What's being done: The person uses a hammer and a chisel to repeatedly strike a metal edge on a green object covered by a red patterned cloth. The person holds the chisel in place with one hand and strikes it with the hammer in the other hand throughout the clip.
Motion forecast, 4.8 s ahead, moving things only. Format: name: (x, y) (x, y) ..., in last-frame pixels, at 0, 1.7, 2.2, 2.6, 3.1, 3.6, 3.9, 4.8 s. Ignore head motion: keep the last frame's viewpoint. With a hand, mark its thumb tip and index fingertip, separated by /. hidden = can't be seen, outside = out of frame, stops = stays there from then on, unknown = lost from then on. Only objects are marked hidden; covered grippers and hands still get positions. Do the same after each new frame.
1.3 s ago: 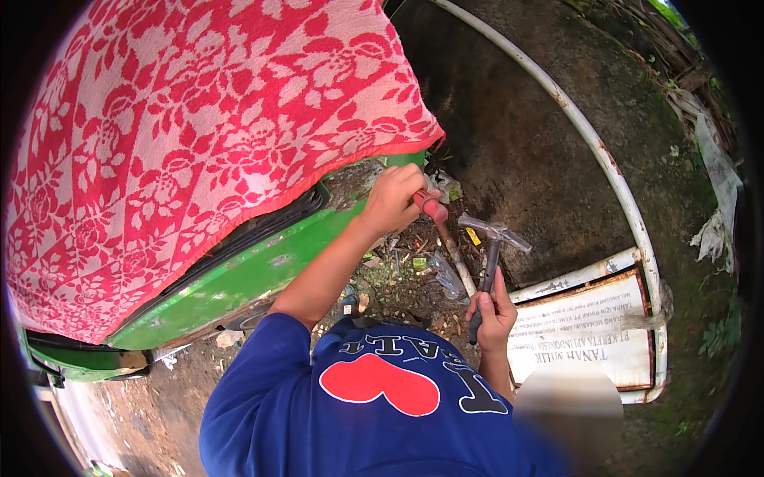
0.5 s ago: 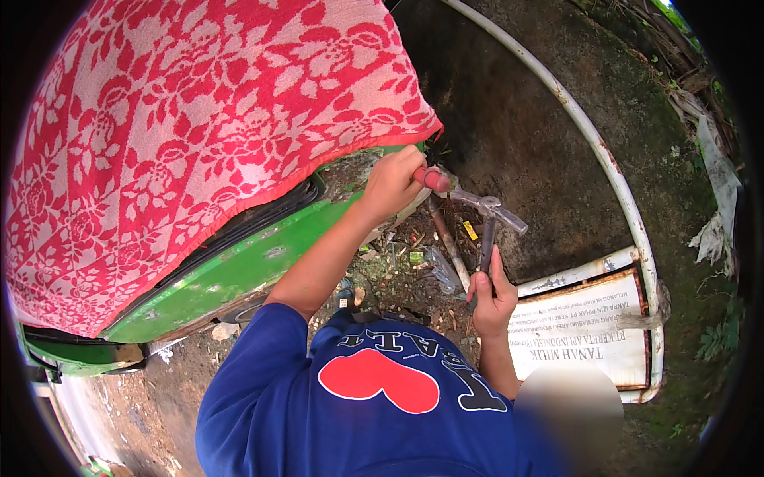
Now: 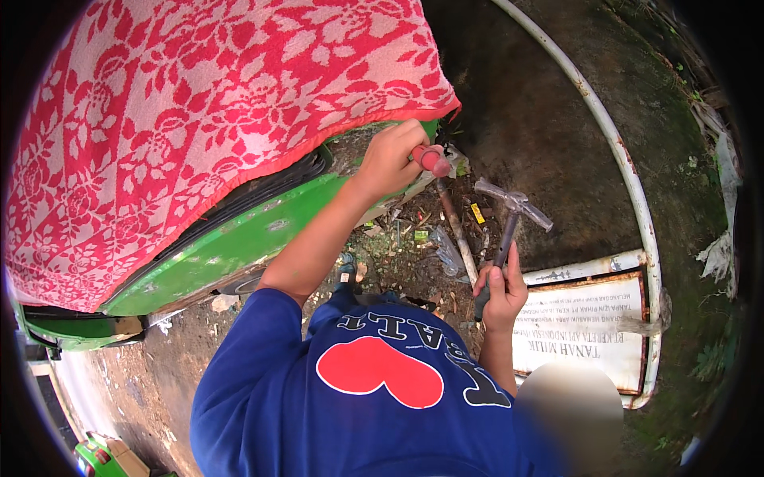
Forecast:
red-handled chisel: (423, 155) (431, 172) (445, 155) (448, 150) (445, 160) (441, 160) (437, 163) (426, 171)
dark-handled metal hammer: (506, 240) (508, 231) (540, 243) (511, 210) (534, 219) (513, 220) (511, 219) (538, 263)
left hand: (434, 154)/(418, 148) (433, 177)/(422, 165) (445, 161)/(437, 152) (445, 156)/(440, 149) (446, 166)/(439, 157) (447, 160)/(431, 155) (447, 161)/(428, 157) (438, 164)/(418, 162)
right hand: (494, 269)/(507, 239) (497, 262)/(510, 233) (508, 265)/(529, 234) (510, 249)/(525, 217) (515, 254)/(532, 222) (501, 254)/(514, 223) (499, 254)/(510, 223) (501, 274)/(525, 248)

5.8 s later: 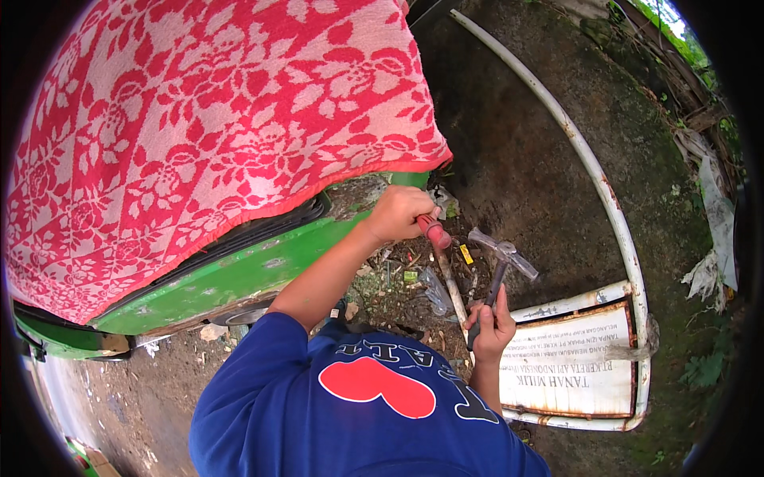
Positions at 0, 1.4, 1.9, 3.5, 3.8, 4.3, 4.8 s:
red-handled chisel: (427, 224) (444, 209) (430, 214) (437, 216) (438, 214) (433, 217) (431, 217)
dark-handled metal hammer: (498, 275) (486, 266) (505, 271) (505, 280) (517, 289) (510, 289) (495, 281)
left hand: (438, 214)/(416, 215) (443, 212)/(441, 204) (440, 208)/(421, 209) (437, 213)/(433, 208) (437, 214)/(435, 207) (437, 212)/(425, 210) (440, 211)/(420, 209)
right hand: (484, 308)/(498, 282) (482, 299)/(495, 273) (489, 299)/(502, 275) (486, 307)/(505, 283) (492, 313)/(514, 288) (488, 312)/(507, 287) (477, 307)/(494, 282)

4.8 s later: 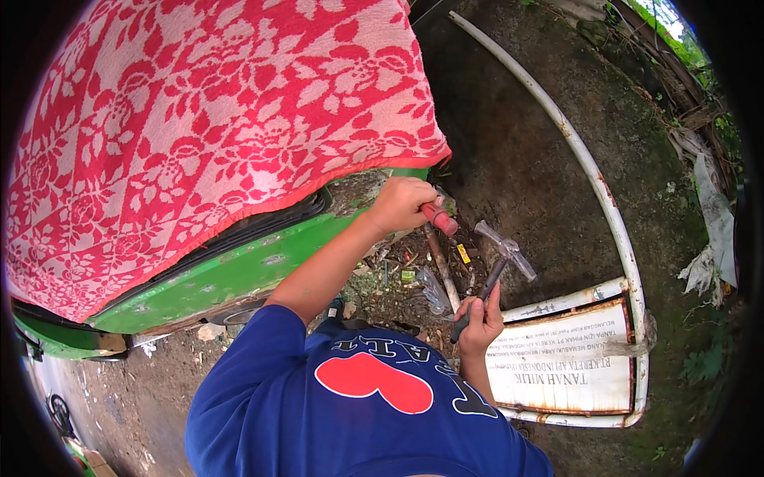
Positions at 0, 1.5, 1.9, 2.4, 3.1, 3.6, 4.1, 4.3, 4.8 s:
red-handled chisel: (431, 212) (443, 198) (433, 209) (424, 221) (410, 235) (413, 226) (414, 224) (418, 223) (422, 221)
dark-handled metal hammer: (494, 275) (509, 259) (516, 259) (500, 257) (494, 259) (466, 282) (477, 316) (470, 296) (465, 283)
left hand: (440, 206)/(420, 204) (443, 198)/(437, 195) (435, 207)/(426, 202) (435, 207)/(412, 210) (425, 221)/(403, 222) (430, 214)/(414, 213) (417, 217)/(410, 217) (417, 217)/(414, 214) (417, 218)/(418, 215)
right hand: (477, 301)/(493, 277) (492, 288)/(510, 261) (496, 286)/(510, 260) (488, 283)/(499, 258) (483, 287)/(492, 263) (459, 311)/(469, 283) (456, 321)/(466, 303) (457, 319)/(469, 298) (460, 314)/(476, 290)

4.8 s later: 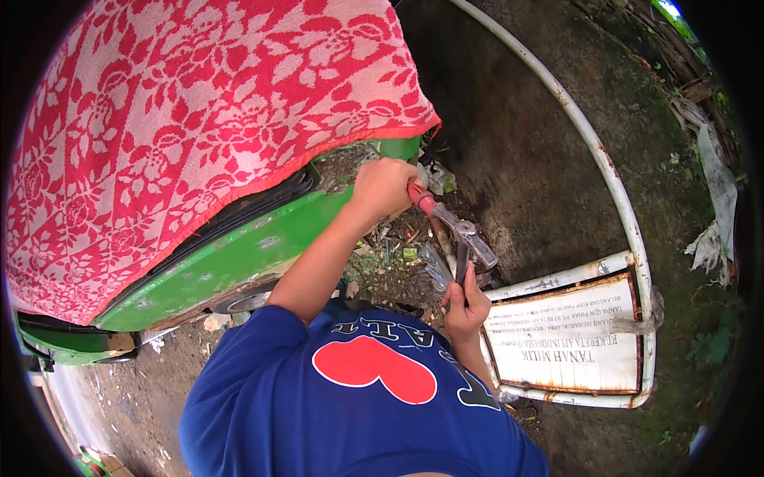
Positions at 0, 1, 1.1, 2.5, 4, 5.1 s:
red-handled chisel: (415, 192) (420, 191) (416, 192) (390, 195) (422, 165) (418, 182)
dark-handled metal hammer: (462, 255) (502, 261) (494, 252) (451, 307) (512, 264) (530, 221)
left hand: (409, 190)/(411, 186) (412, 188)/(412, 185) (409, 188)/(407, 186) (398, 184)/(387, 185) (421, 166)/(415, 166) (424, 168)/(410, 174)
right hand: (458, 289)/(474, 262) (478, 283)/(496, 257) (478, 279)/(493, 254) (432, 291)/(439, 280) (475, 275)/(490, 248) (505, 245)/(518, 217)

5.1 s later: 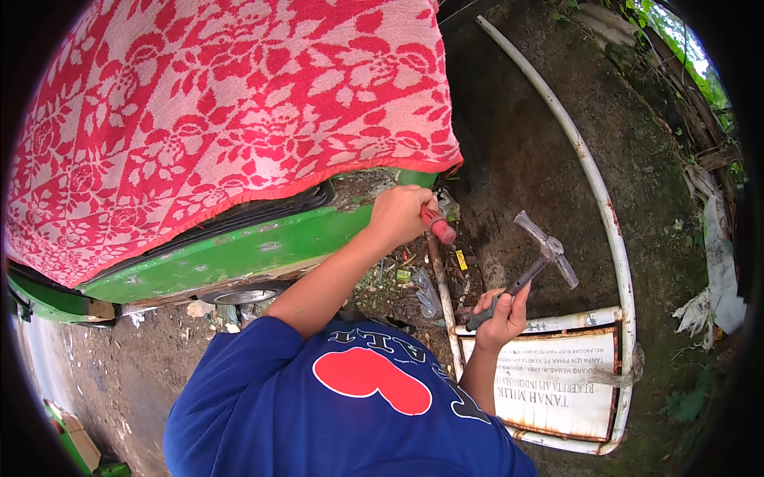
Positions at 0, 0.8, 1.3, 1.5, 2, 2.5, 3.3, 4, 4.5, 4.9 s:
red-handled chisel: (430, 217) (350, 240) (336, 219) (336, 217) (337, 221) (343, 219) (353, 218) stops
dark-handled metal hammer: (531, 272) (469, 285) (459, 294) (461, 294) (455, 296) (438, 309) (327, 293) (286, 310) (312, 292) (324, 292)
left hand: (437, 204)/(423, 207) (379, 225)/(370, 218) (357, 211)/(356, 207) (357, 210)/(357, 208) (358, 215)/(356, 212) (365, 217)/(360, 211) (373, 215)/(368, 206) stops
right hand: (504, 292)/(520, 267) (459, 308)/(469, 286) (451, 316)/(462, 293) (451, 317)/(462, 294) (446, 319)/(457, 296) (421, 335)/(439, 312) (333, 334)/(326, 311) (311, 336)/(299, 315) (326, 326)/(315, 304) (333, 326)/(333, 304)

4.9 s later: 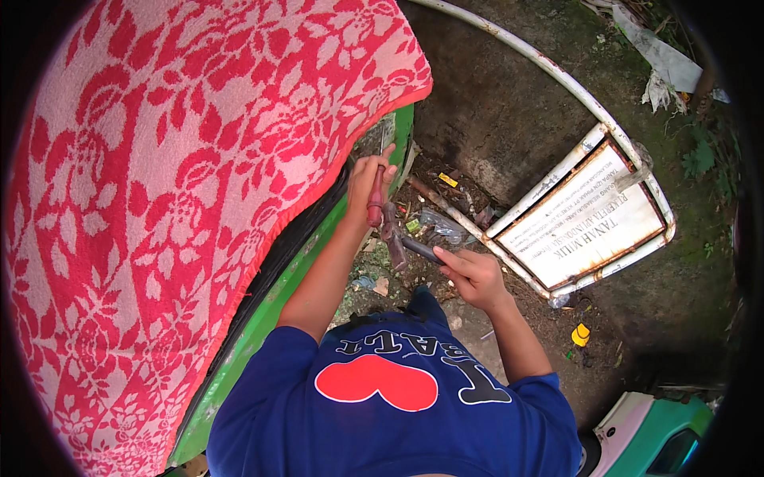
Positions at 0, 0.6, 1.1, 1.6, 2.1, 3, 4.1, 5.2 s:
red-handled chisel: (378, 182) (379, 181) (403, 191) (450, 165) (441, 161) (420, 181) (430, 172) (422, 183)
dark-handled metal hammer: (417, 247) (441, 250) (489, 230) (514, 210) (523, 192) (480, 206) (465, 221) (458, 234)
left hand: (397, 166)/(386, 163) (399, 164)/(389, 163) (415, 176)/(426, 164) (447, 166)/(448, 158) (445, 171)/(432, 160) (425, 185)/(402, 176) (434, 179)/(416, 169) (427, 191)/(407, 179)
right hand: (444, 270)/(436, 247) (449, 269)/(447, 242) (481, 259)/(479, 242) (511, 234)/(506, 222) (524, 210)/(515, 204) (486, 212)/(478, 221) (469, 222)/(461, 228) (461, 239)/(455, 248)

